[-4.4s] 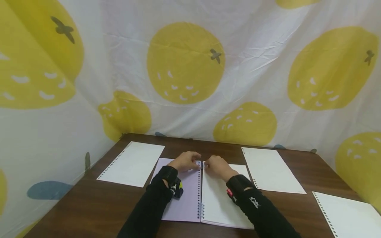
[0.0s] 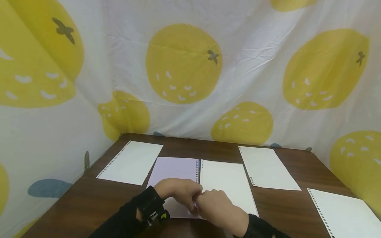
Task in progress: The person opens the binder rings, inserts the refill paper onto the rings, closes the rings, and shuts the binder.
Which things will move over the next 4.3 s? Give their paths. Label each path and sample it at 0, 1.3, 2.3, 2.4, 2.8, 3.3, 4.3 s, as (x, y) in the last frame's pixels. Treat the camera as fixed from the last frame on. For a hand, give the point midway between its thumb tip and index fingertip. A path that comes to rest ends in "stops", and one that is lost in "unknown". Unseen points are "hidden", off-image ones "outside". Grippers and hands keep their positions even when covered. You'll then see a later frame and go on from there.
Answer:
right hand: (198, 203) (198, 203) (206, 202) (207, 203) (204, 205) stops

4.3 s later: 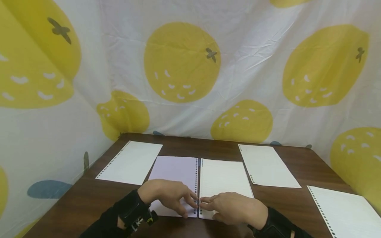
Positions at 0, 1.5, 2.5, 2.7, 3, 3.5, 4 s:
left hand: (190, 206) (188, 206) (201, 185) (203, 185) (204, 187) (212, 183) (231, 179)
right hand: (202, 206) (202, 207) (255, 157) (265, 160) (274, 165) (274, 167) (274, 170)

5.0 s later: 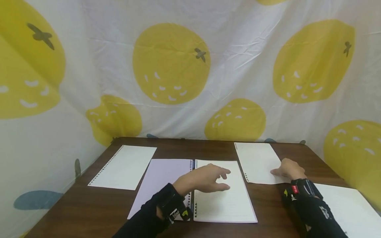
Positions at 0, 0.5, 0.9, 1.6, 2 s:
white hole-punched refill sheet: (262, 163) (262, 163) (261, 162) (265, 156) (265, 148)
left hand: (224, 176) (223, 176) (223, 177) (221, 171) (220, 167)
right hand: (268, 167) (269, 166) (270, 166) (275, 159) (274, 151)

